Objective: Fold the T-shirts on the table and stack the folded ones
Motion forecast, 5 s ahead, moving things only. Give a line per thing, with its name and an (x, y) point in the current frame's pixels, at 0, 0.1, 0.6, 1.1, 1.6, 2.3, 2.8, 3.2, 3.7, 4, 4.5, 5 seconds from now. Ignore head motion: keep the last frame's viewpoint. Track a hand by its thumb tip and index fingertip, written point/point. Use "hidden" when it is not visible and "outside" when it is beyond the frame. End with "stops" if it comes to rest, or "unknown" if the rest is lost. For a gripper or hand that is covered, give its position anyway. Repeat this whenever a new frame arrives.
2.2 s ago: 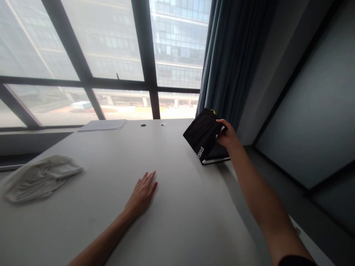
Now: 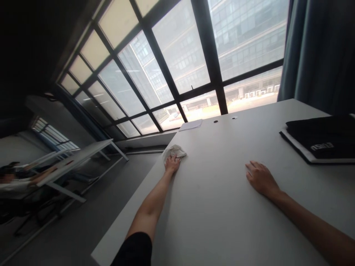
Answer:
white T-shirt: (174, 153) (174, 153) (235, 176) (232, 178) (220, 170) (215, 171) (213, 176) (233, 167) (234, 173) (225, 167) (228, 170) (225, 179)
left hand: (179, 159)/(176, 155) (179, 159)/(177, 155) (225, 180)/(226, 171) (212, 169)/(212, 170) (230, 187)/(230, 169) (208, 137)/(206, 136) (208, 166)/(205, 158) (214, 155)/(212, 144) (215, 172)/(218, 169) (207, 156)/(207, 157) (222, 173)/(223, 160) (209, 159)/(205, 160)
right hand: (248, 172)/(246, 165) (248, 171)/(246, 165) (243, 169)/(241, 160) (244, 170)/(244, 160) (243, 180)/(232, 172) (246, 170)/(240, 166) (230, 196)/(221, 185) (258, 160)/(255, 157) (259, 171)/(254, 168) (255, 149)/(257, 150) (250, 175)/(249, 170) (254, 165)/(260, 167)

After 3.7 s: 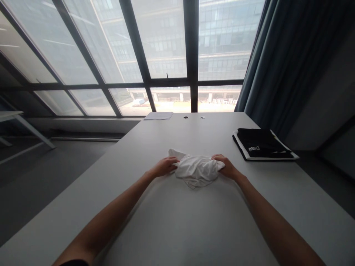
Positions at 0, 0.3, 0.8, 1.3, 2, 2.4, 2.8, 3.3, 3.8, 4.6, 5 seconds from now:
white T-shirt: (195, 168) (188, 163) (191, 165) (188, 174) (186, 169) (187, 166) (188, 154) (187, 158) (191, 181) (194, 165) (195, 168)
left hand: (177, 168)/(181, 165) (172, 151)/(171, 152) (184, 168)/(187, 156) (174, 154)/(170, 155) (175, 158)/(177, 154) (182, 171)/(182, 160) (181, 157)/(182, 152) (174, 156)/(176, 154) (168, 161)/(171, 159) (177, 132)/(176, 123) (178, 170)/(185, 167)
right hand: (215, 167)/(211, 165) (215, 148)/(215, 149) (207, 170)/(207, 166) (212, 162)/(216, 163) (203, 175)/(200, 169) (206, 181)/(203, 172) (204, 161)/(203, 156) (209, 154)/(209, 155) (213, 164)/(210, 162) (215, 130)/(218, 120) (206, 174)/(203, 168)

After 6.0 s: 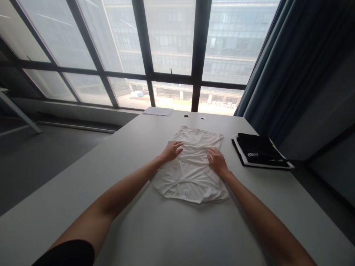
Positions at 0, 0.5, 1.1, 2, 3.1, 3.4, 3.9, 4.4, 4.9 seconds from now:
white T-shirt: (194, 163) (192, 164) (192, 167) (192, 183) (189, 183) (190, 183) (191, 178) stops
left hand: (182, 150)/(184, 146) (159, 159)/(160, 160) (157, 173)/(162, 171) (184, 148)/(186, 144) (172, 137)/(171, 136) (173, 136)/(170, 135) (171, 123)/(170, 122) (172, 125)/(172, 122) (181, 137)/(183, 132)
right hand: (209, 156)/(207, 152) (219, 169)/(219, 173) (236, 185)/(230, 181) (211, 161)/(212, 154) (216, 140)/(215, 138) (217, 138)/(217, 138) (221, 128)/(223, 128) unknown

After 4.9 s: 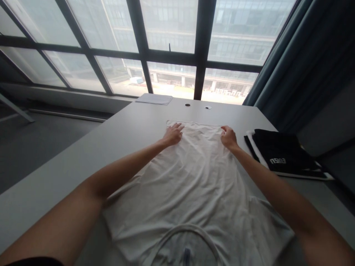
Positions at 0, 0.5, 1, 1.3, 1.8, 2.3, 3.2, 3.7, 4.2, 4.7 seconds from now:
white T-shirt: (195, 185) (191, 193) (191, 193) (193, 200) (192, 203) (193, 204) (190, 213) (189, 211) (189, 204) (190, 200)
left hand: (181, 132)/(184, 126) (147, 184)/(151, 169) (119, 192)/(119, 183) (116, 202)/(110, 200) (108, 199)/(115, 181) (144, 251)/(160, 222) (170, 176)/(172, 163) (171, 159)/(169, 148) (166, 131)/(161, 128) (169, 127)/(168, 124)
right hand: (223, 133)/(220, 128) (252, 205)/(249, 187) (282, 217)/(279, 212) (292, 232)/(294, 229) (290, 219)/(279, 207) (244, 264)/(235, 230) (221, 183)/(217, 171) (216, 164)/(217, 155) (222, 142)/(224, 137) unknown

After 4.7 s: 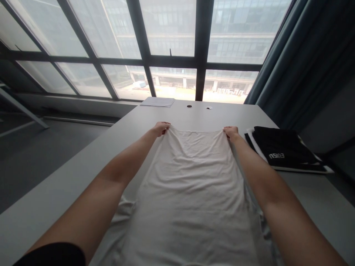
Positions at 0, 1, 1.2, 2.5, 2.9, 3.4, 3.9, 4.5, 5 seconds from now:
left hand: (172, 127)/(171, 125) (172, 125)/(170, 121) (177, 131)/(178, 125) (186, 151)/(183, 142) (173, 137)/(168, 133) (170, 124)/(168, 124) (173, 128)/(172, 120) (187, 136)/(184, 130) (199, 136)/(197, 130)

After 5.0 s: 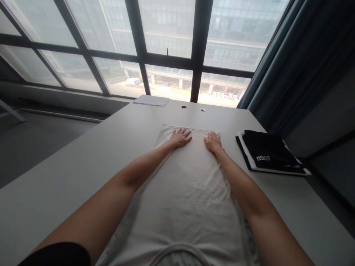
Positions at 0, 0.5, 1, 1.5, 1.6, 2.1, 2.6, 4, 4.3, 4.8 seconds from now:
left hand: (192, 137)/(190, 131) (178, 132)/(174, 127) (181, 141)/(179, 134) (174, 154)/(165, 145) (173, 156)/(163, 146) (176, 151)/(168, 142) (172, 148)/(164, 143) (178, 136)/(173, 130) (179, 134)/(176, 128) (176, 164)/(179, 152)
right hand: (205, 138)/(209, 133) (208, 137)/(213, 133) (196, 149)/(199, 142) unknown

